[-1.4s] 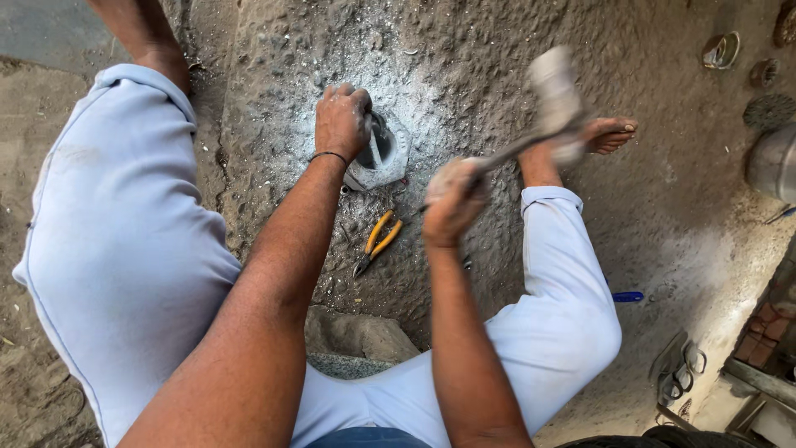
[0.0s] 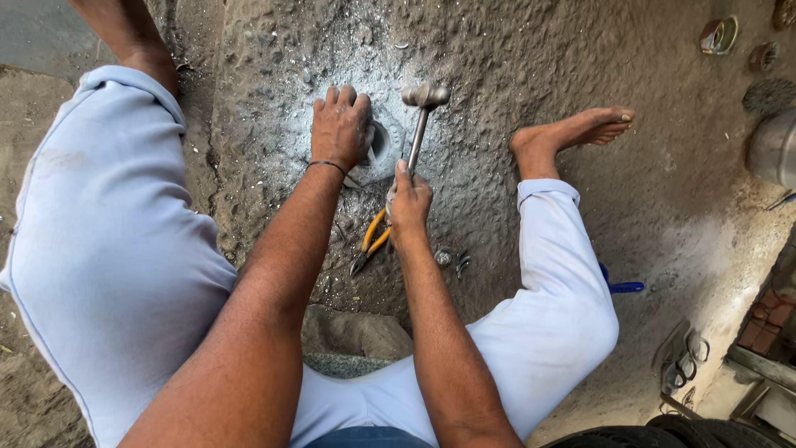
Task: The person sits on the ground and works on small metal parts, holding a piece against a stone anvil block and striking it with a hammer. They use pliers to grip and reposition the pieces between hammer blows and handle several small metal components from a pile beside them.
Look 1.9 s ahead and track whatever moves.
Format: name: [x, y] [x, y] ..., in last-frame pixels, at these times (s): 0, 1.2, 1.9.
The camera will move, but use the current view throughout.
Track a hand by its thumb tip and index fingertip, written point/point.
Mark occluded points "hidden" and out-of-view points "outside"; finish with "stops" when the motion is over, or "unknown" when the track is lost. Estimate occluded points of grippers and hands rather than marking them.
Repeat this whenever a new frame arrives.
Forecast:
metal-handled hammer: [419, 132] [397, 150] [393, 168]
small thin metal punch: hidden [365, 110] [354, 88]
left hand: [367, 125]/[361, 110] [358, 116]/[358, 111] [351, 89]/[347, 88]
right hand: [401, 164]/[396, 185] [387, 170]/[378, 189] [375, 189]/[373, 209]

